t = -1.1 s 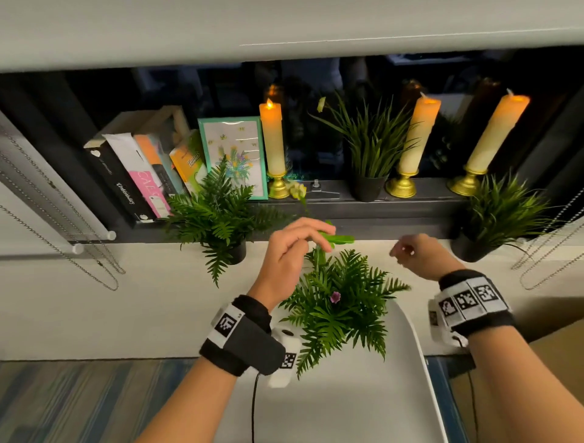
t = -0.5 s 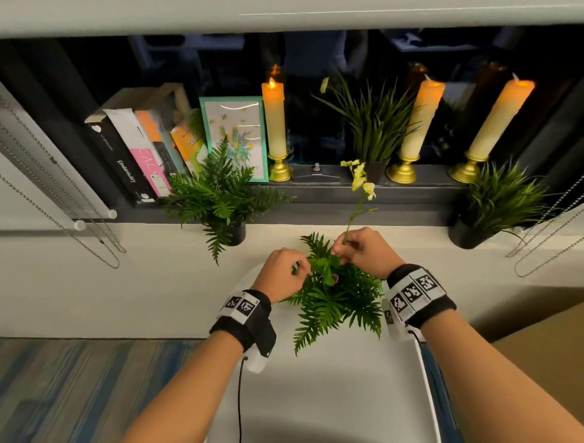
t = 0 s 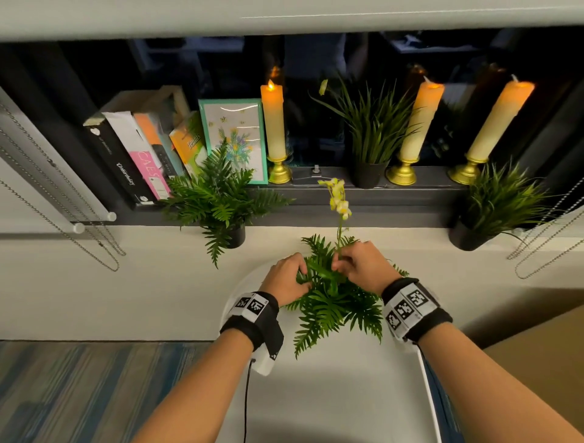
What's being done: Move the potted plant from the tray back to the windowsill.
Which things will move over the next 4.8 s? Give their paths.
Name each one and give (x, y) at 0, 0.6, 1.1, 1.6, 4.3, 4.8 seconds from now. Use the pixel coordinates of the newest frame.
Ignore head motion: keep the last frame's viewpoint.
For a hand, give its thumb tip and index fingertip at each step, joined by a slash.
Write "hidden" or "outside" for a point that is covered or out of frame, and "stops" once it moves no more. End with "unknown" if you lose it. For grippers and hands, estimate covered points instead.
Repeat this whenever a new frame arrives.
potted fern with purple flower: (336, 294) (336, 294) (336, 294) (336, 294) hidden (331, 203)
yellow flower stem: (339, 210) (315, 228) (334, 253) (331, 250) hidden (327, 144)
left hand: (310, 285)/(304, 274) (305, 278)/(305, 271) (306, 279)/(309, 272) (303, 268)/(298, 273) unknown
right hand: (334, 265)/(334, 269) (329, 282)/(328, 287) (333, 285)/(334, 286) (358, 271)/(362, 264) unknown

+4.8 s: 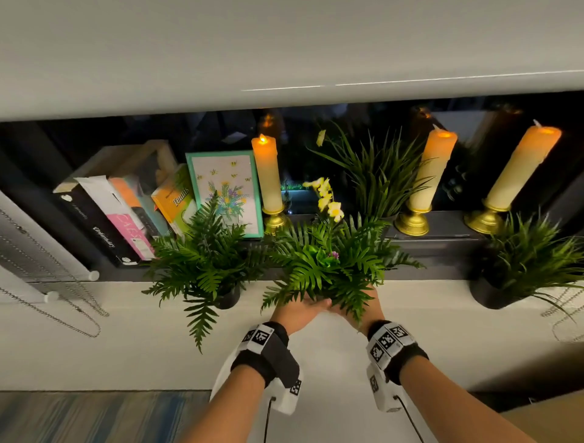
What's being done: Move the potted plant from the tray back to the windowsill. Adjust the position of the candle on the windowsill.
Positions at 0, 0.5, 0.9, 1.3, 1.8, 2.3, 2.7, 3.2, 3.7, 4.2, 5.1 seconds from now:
candle in gold holder: (428, 180) (428, 180) (428, 180) (428, 180) (428, 180) (428, 180) (428, 180) (428, 180) (425, 182) (440, 181) (442, 183)
left hand: (334, 296)/(322, 293) (336, 300)/(321, 296) (253, 327)/(251, 315) (215, 309)/(198, 292) (222, 302)/(212, 297) (220, 329)/(212, 330) (304, 350)/(297, 350) (399, 327)/(406, 326) (415, 271)/(400, 226) (407, 252)/(386, 228) (421, 261)/(403, 221)

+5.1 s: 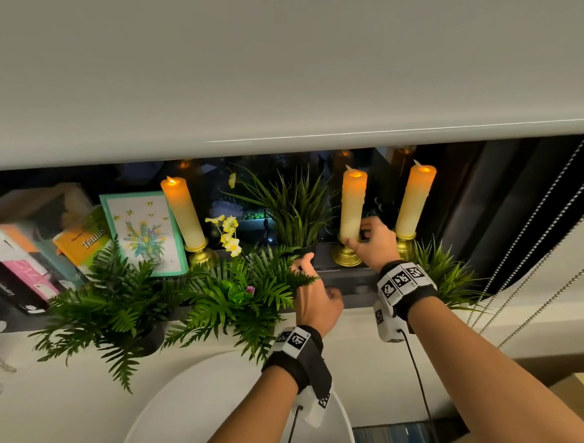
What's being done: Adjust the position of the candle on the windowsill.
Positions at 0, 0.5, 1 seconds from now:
left hand: (332, 291)/(315, 254) (343, 305)/(338, 275) (327, 306)/(323, 275)
right hand: (345, 240)/(361, 223) (399, 221)/(412, 206) (388, 230)/(393, 208)

